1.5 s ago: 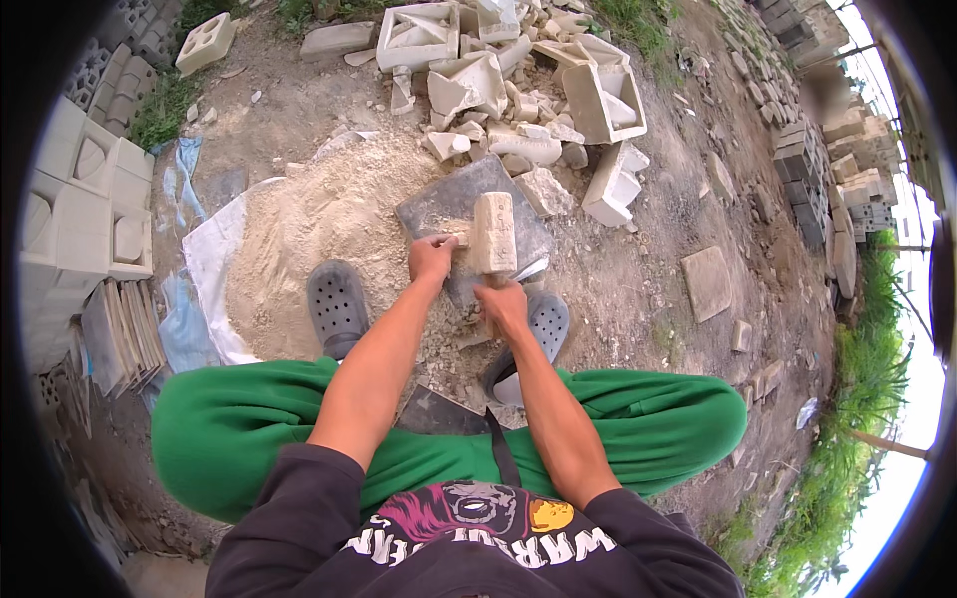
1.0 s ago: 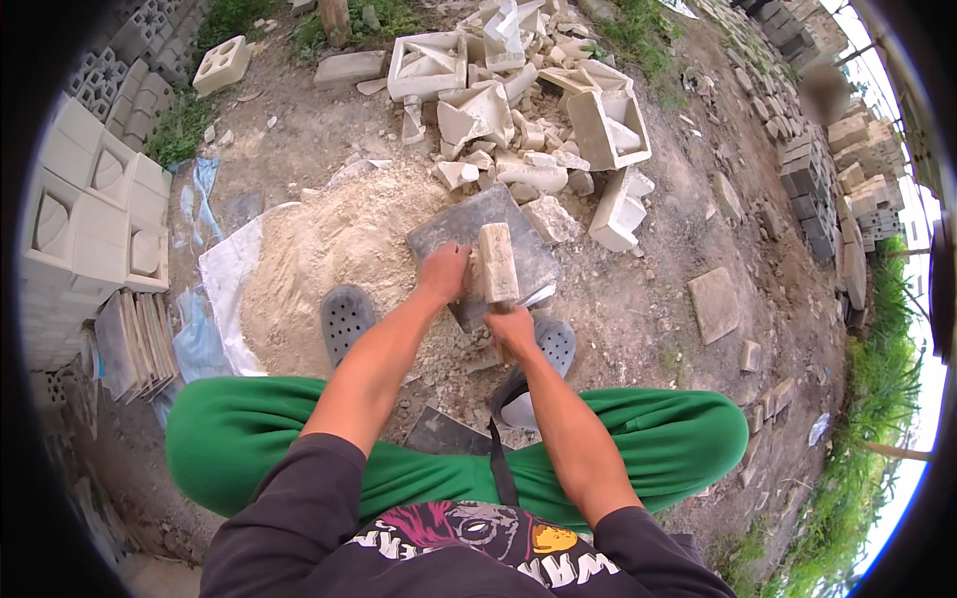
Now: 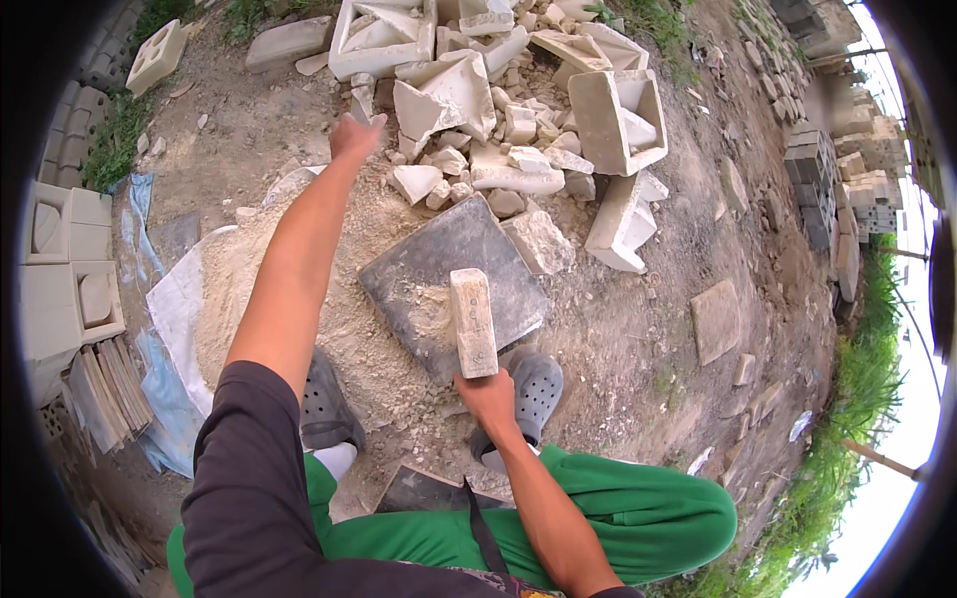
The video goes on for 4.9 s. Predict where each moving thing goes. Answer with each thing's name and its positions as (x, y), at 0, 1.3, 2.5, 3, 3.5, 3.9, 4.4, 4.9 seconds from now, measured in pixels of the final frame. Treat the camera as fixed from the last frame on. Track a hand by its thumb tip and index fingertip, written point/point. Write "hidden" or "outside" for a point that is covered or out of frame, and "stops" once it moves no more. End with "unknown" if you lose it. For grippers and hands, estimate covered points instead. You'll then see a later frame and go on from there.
wooden block-headed mallet: (474, 326) (480, 284) (483, 268) (491, 256) (483, 258) (472, 279) (451, 291) (477, 290)
small cream concrete block fragment: (362, 103) (404, 342) hidden hidden hidden hidden hidden (382, 360)
left hand: (385, 119)/(348, 122) (415, 350)/(389, 306) (401, 327)/(394, 299) (401, 326)/(396, 308) (402, 325)/(397, 309) (400, 328)/(394, 312) (383, 346)/(381, 330) (376, 355)/(370, 326)
right hand: (459, 372)/(471, 370) (460, 344)/(464, 343) (456, 337)/(463, 336) (456, 327)/(466, 319) (459, 336)/(468, 335) (458, 347)/(462, 348) (444, 359)/(451, 357) (463, 350)/(472, 349)

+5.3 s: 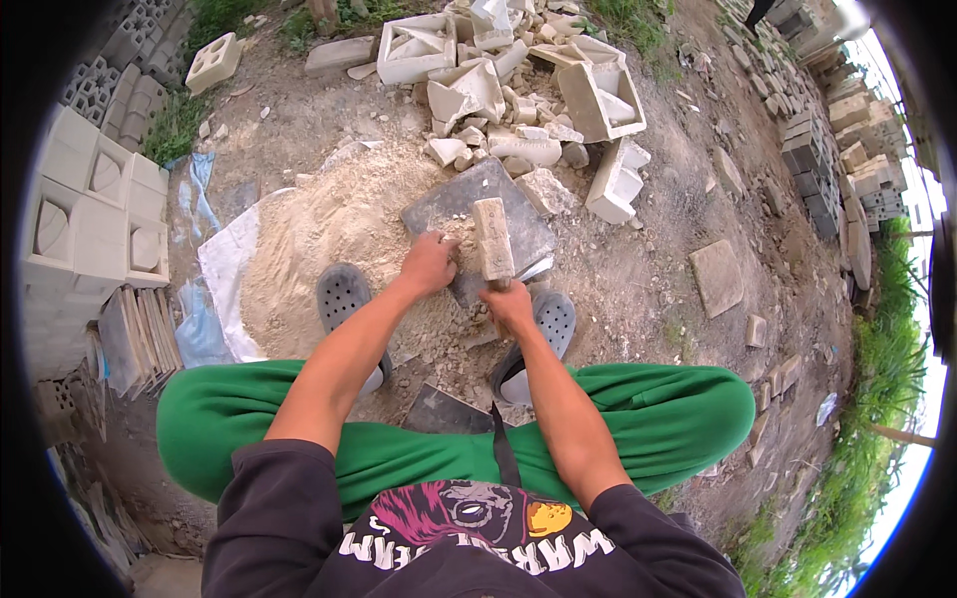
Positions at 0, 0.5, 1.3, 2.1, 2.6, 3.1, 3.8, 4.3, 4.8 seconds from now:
wooden block-headed mallet: (492, 242) (508, 217) (487, 213) (499, 232) (501, 239) (484, 240) (507, 213) (480, 246) (518, 213)
left hand: (456, 263)/(452, 235) (448, 248)/(420, 241) (439, 269)/(429, 248) (441, 266)/(429, 251) (452, 264)/(435, 247) (448, 265)/(431, 249) (453, 249)/(436, 236) (445, 260)/(428, 243) (460, 257)/(448, 236)
right hand: (480, 291)/(491, 291) (491, 268)/(497, 274) (484, 279)/(492, 286) (488, 295)/(497, 298) (485, 289)/(491, 296) (479, 296)/(489, 302) (489, 271)/(495, 279) (475, 299)/(488, 301) (506, 271)/(511, 278)

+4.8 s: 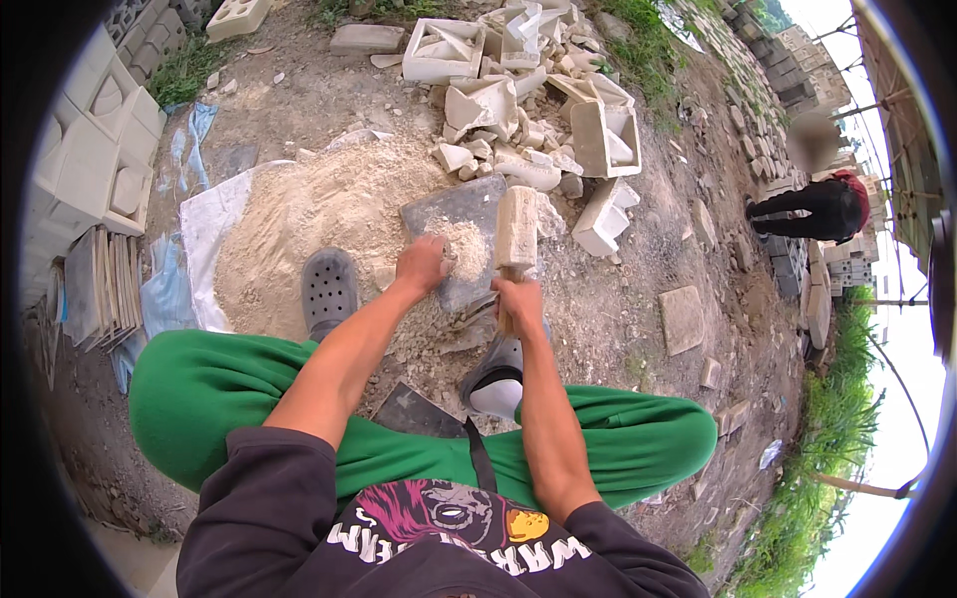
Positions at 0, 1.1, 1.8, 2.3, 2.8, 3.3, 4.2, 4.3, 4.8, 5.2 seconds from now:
wooden block-headed mallet: (516, 232) (506, 232) (482, 228) (497, 237) (497, 234) (503, 234) (509, 230) (484, 250) stops
right hand: (495, 284)/(498, 292) (491, 284)/(495, 294) (468, 283)/(473, 291) (475, 286)/(482, 292) (470, 285)/(475, 286) (467, 283)/(474, 285) (477, 282)/(484, 288) (473, 297)/(478, 306) (474, 297)/(479, 305) (467, 299)/(471, 303)

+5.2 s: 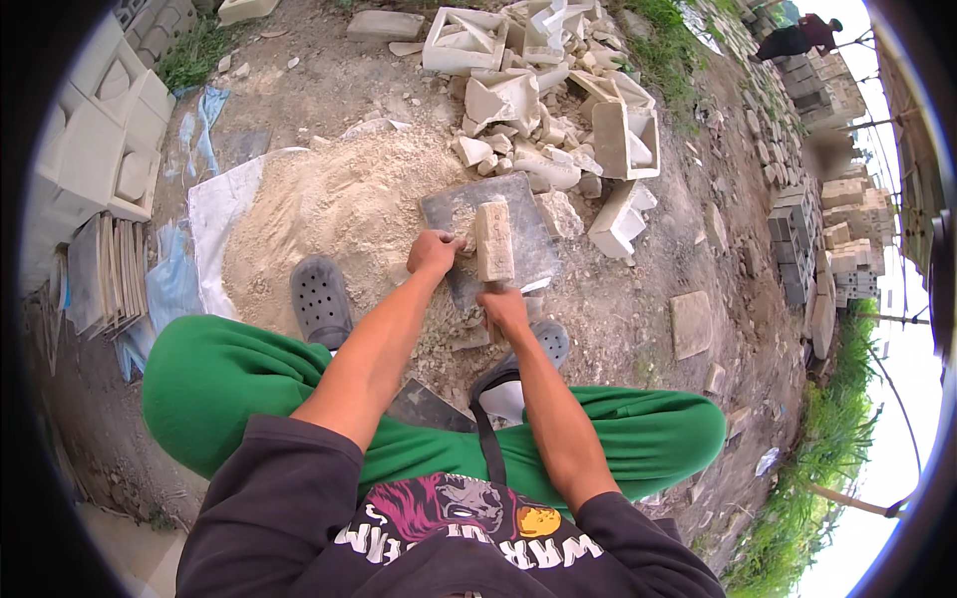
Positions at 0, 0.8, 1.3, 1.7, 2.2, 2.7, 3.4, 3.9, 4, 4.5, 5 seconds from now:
wooden block-headed mallet: (493, 244) (512, 227) (513, 230) (516, 211) (515, 225) (498, 239) (489, 241) (516, 251) (518, 250) (537, 204) (551, 197)
right hand: (478, 295)/(482, 299) (488, 271)/(492, 274) (476, 272)/(478, 278) (479, 262)/(487, 267) (481, 267)/(484, 272) (472, 281)/(478, 283) (471, 295)/(474, 301) (493, 298)/(497, 305) (493, 297)/(497, 304) (496, 259)/(501, 265) (504, 254)/(507, 257)

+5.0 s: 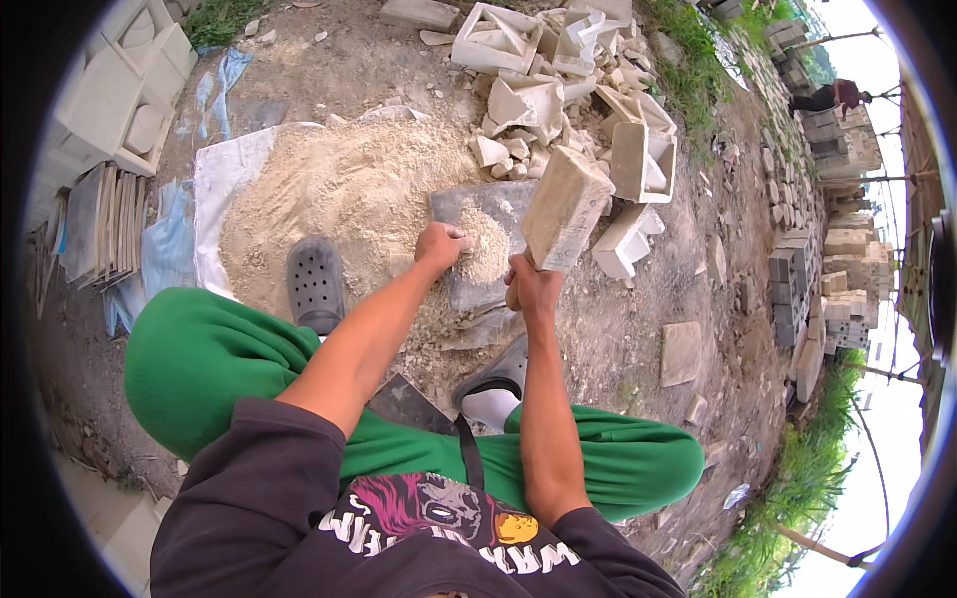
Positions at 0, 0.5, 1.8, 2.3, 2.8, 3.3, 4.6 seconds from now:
wooden block-headed mallet: (564, 211) (546, 212) (496, 243) (504, 239) (506, 241) (511, 240) (527, 254)
left hand: (469, 244)/(459, 242) (467, 244)/(455, 242) (467, 241)/(459, 239) (466, 240)/(459, 239) (465, 239)/(458, 238) (465, 240)/(457, 240) (460, 236)/(456, 215)
right hand: (509, 262)/(511, 265) (501, 264)/(504, 269) (478, 285)/(481, 292) (478, 276)/(481, 283) (476, 276)/(479, 285) (479, 279)/(482, 285) (494, 296)/(494, 305)

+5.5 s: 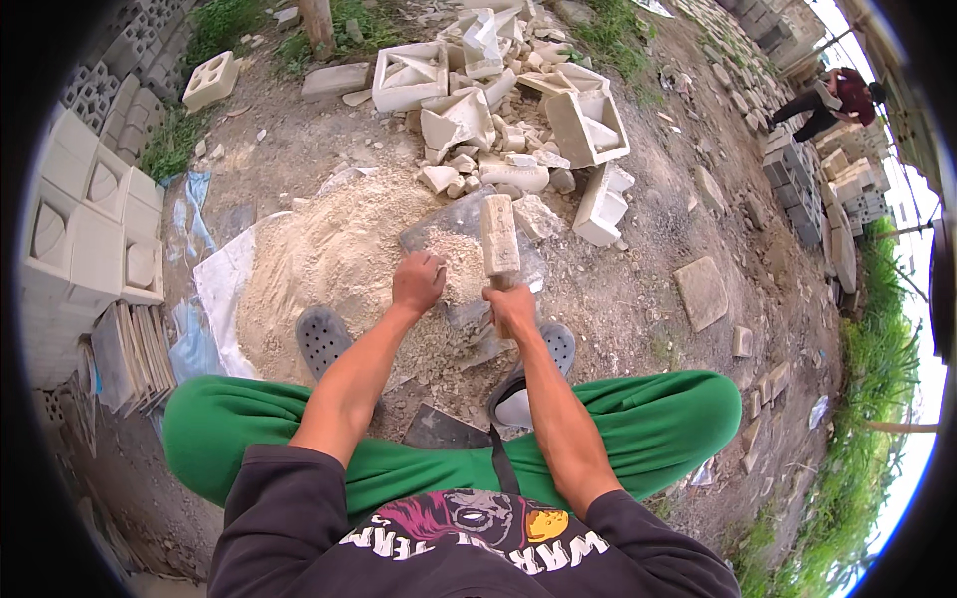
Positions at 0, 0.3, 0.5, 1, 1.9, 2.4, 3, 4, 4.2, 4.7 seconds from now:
wooden block-headed mallet: (499, 238) (480, 251) (483, 245) (491, 248) (487, 244) (498, 245) (481, 258) (517, 248) (512, 251) (506, 253)
left hand: (448, 271)/(446, 264) (455, 288)/(451, 286) (455, 286)/(452, 287) (463, 282)/(458, 279) (441, 311)/(437, 306) (458, 285)/(451, 278) (446, 260)/(441, 246) (419, 256)/(411, 248) (434, 279)/(426, 277) (447, 275)/(445, 268)

